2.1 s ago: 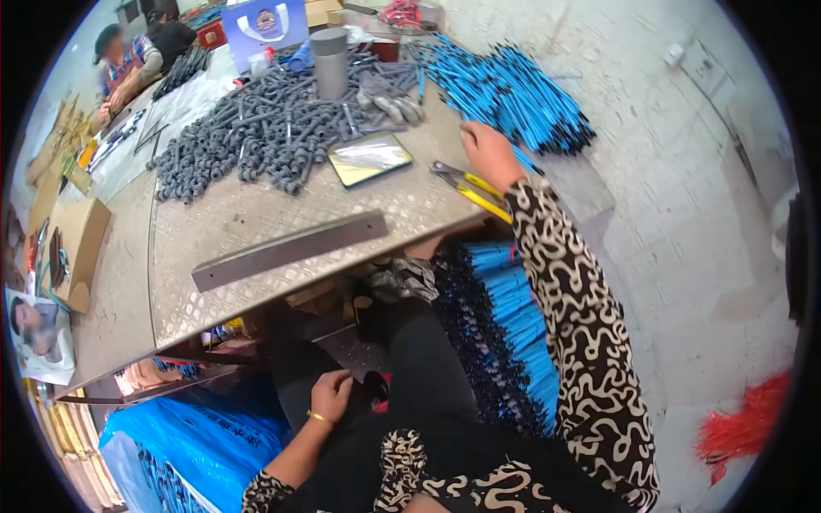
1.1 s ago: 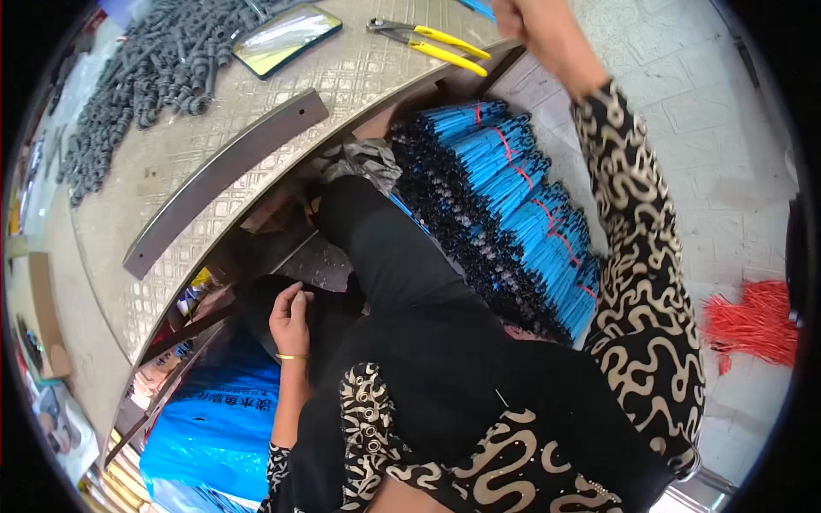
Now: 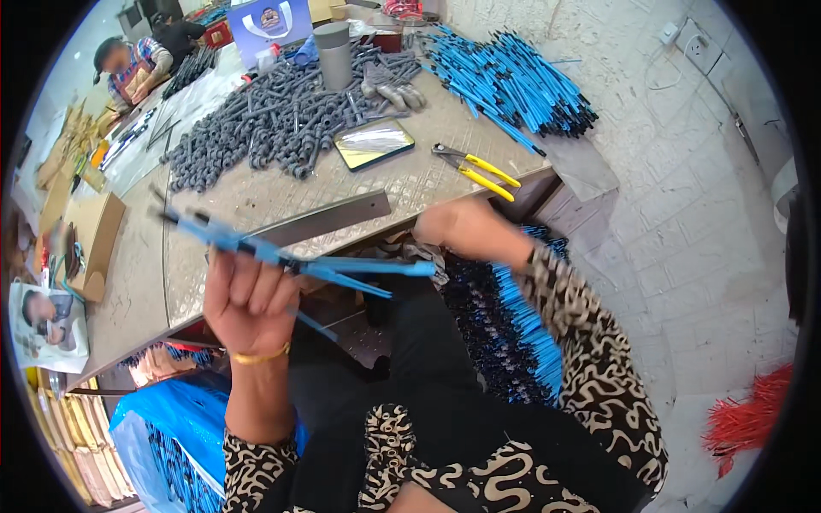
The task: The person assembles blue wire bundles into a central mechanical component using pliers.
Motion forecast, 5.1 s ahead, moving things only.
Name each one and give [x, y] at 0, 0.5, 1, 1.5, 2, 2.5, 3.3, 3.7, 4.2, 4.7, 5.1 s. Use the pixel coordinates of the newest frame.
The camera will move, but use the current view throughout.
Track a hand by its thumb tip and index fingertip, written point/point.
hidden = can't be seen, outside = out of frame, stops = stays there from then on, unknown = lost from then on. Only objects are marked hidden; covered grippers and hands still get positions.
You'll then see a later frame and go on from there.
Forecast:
bundle of blue umbrella ribs with black tips: [276, 254] [258, 313] [290, 222] [279, 261] [241, 299] [259, 292] [280, 318] [236, 346] [254, 307] [268, 306] [270, 364]
left hand: [215, 256]/[215, 238] [255, 327]/[261, 312] [277, 212]/[276, 185] [286, 269]/[282, 220] [250, 270]/[245, 257] [246, 265]/[230, 265] [264, 318]/[279, 290] [227, 337]/[231, 279] [251, 288]/[242, 283] [237, 320]/[252, 304] [271, 393]/[290, 398]
right hand: [427, 234]/[423, 228] [488, 97]/[493, 101] [435, 258]/[424, 238] [404, 296]/[387, 296] [412, 288]/[414, 293] [396, 313]/[396, 307] [518, 141]/[522, 140] [500, 199]/[496, 220] [418, 313]/[416, 302] [409, 288]/[406, 287] [466, 91]/[468, 91]

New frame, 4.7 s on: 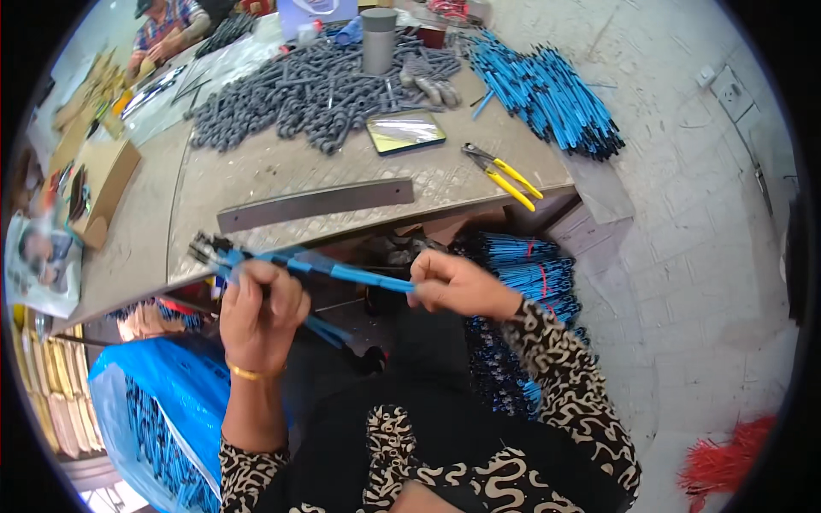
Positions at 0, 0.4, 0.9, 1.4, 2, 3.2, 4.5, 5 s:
bundle of blue umbrella ribs with black tips: [276, 276] [266, 337] [296, 304] [298, 302] [293, 298] [305, 308] [274, 254] [287, 266]
left hand: [243, 285]/[261, 271] [264, 368]/[282, 375] [296, 329]/[313, 313] [295, 283]/[310, 264] [280, 286]/[293, 262] [281, 312]/[293, 297] [270, 227]/[254, 216] [268, 261]/[264, 239]
right hand: [421, 280]/[417, 279] [498, 98]/[501, 97] [519, 125]/[524, 122] [517, 131]/[526, 125] [532, 135]/[537, 128] [517, 136]/[520, 132] [403, 273]/[399, 263] [506, 130]/[518, 139]

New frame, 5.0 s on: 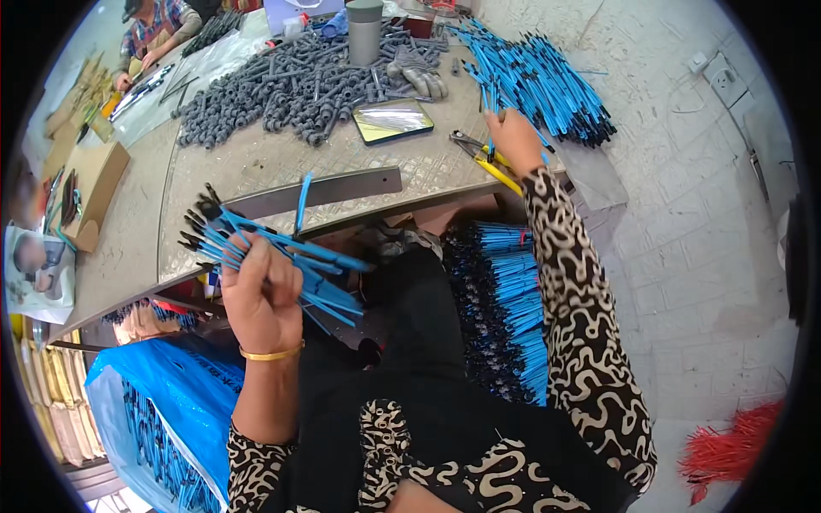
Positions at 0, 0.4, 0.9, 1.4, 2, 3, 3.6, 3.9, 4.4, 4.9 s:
bundle of blue umbrella ribs with black tips: [272, 256] [276, 285] [215, 331] [210, 294] [220, 274] [278, 269] [256, 252] [236, 289] [267, 279] [287, 288]
left hand: [253, 252]/[249, 231] [282, 275]/[285, 247] [247, 294]/[228, 280] [211, 273]/[208, 257] [225, 249]/[217, 248] [265, 276]/[282, 250] [254, 243]/[261, 219] [226, 255]/[226, 240] [254, 249]/[255, 238] [214, 267]/[234, 252]
right hand: [492, 117]/[504, 125] [481, 123]/[482, 123] [387, 256]/[382, 239] [342, 336]/[335, 314] [343, 340]/[338, 328] [530, 132]/[531, 121] [406, 269]/[385, 272] [429, 279]/[398, 261] [375, 301]/[365, 279] [358, 319]/[355, 317]

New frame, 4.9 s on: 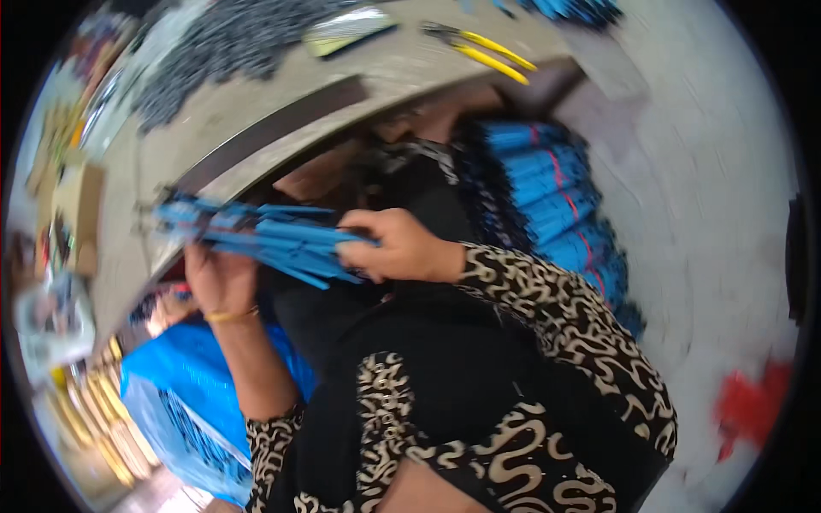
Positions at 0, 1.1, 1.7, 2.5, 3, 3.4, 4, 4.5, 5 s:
bundle of blue umbrella ribs with black tips: [263, 233] [240, 220] [217, 323] [235, 344] [258, 340] [262, 344] [229, 339] [243, 357] [222, 282]
left hand: [187, 233]/[203, 211] [204, 224]/[199, 208] [235, 326]/[230, 303] [205, 371]/[211, 330] [262, 395]/[294, 384] [287, 419]/[328, 434] [227, 316]/[290, 358] [283, 340]/[315, 376] [245, 256]/[281, 270]
right hand: [346, 253]/[345, 250] [334, 244]/[327, 229] [295, 272]/[261, 243] [305, 326]/[294, 308] [306, 321]/[293, 282] [302, 341]/[260, 300] [286, 247]/[255, 236] [342, 331]/[295, 282] [276, 197]/[229, 216]

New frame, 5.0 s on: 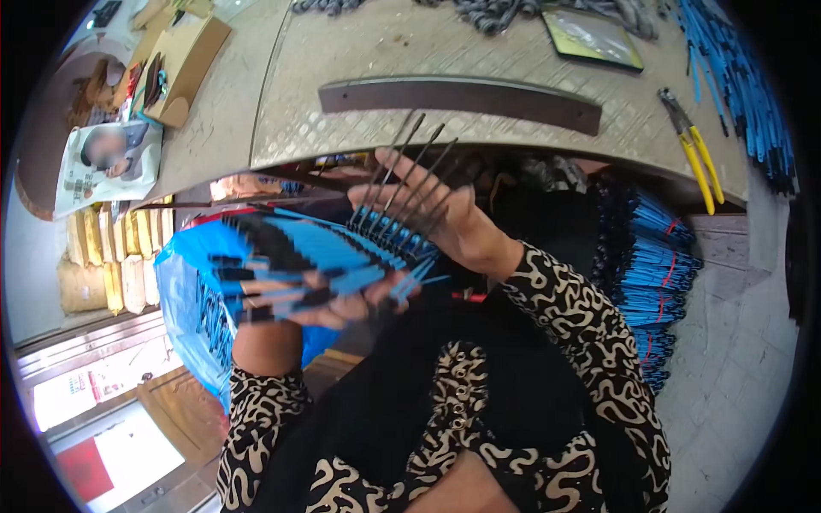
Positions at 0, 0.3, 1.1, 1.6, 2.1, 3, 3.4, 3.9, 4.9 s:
bundle of blue umbrella ribs with black tips: [336, 254] [396, 126] [414, 130] [413, 128] [416, 128] [422, 132] [422, 134] [425, 136] [424, 140]
thin silver metal wire: hidden hidden [573, 3] [418, 92] [415, 91] [420, 108] [421, 113] [403, 113] [385, 116]
left hand: [374, 231]/[410, 265] [416, 164]/[439, 137] [436, 155]/[452, 124] [436, 146]/[451, 122] [442, 151]/[455, 129] [453, 161]/[469, 139] [455, 166]/[471, 143] [456, 168]/[471, 149] [454, 172]/[467, 155]
right hand: [465, 206]/[369, 169] outside [580, 0]/outside [474, 107]/[448, 86] [470, 102]/[449, 82] [470, 115]/[449, 96] [474, 126]/[453, 98] [459, 130]/[425, 104] [448, 136]/[414, 110]

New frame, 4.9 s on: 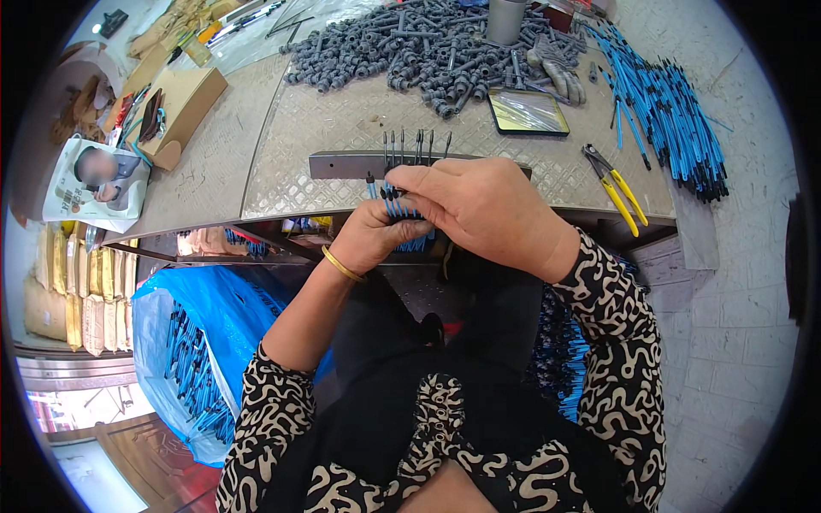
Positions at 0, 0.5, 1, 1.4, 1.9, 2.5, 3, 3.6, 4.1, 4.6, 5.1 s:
bundle of blue umbrella ribs with black tips: [403, 205] [403, 207] [401, 206] [408, 151] [398, 200] [399, 198] [400, 199] stops
thin silver metal wire: [386, 183] [388, 189] [386, 191] [391, 184] [395, 176] [382, 164] [388, 169] [394, 171] [397, 184] [398, 190] [409, 200]
thin silver metal wire: hidden hidden hidden hidden hidden [519, 101] [495, 90] [433, 156] [428, 166] [421, 167] [415, 169]
left hand: [424, 229]/[433, 217] [423, 226]/[433, 218] [423, 227]/[432, 220] [390, 218]/[395, 204] [409, 215]/[422, 204] [412, 209]/[426, 198] [415, 212]/[428, 200] [414, 212]/[427, 202] [419, 223]/[430, 212] [419, 225]/[433, 214] [423, 232]/[436, 220]
right hand: [426, 198]/[405, 180] [430, 205]/[402, 181] [425, 204]/[407, 188] [370, 192]/[379, 186] [527, 105]/[532, 103] [526, 104]/[528, 104] [506, 95]/[507, 90] [473, 174]/[456, 158] [460, 180]/[447, 160] [442, 183]/[428, 159] [439, 185]/[425, 156]

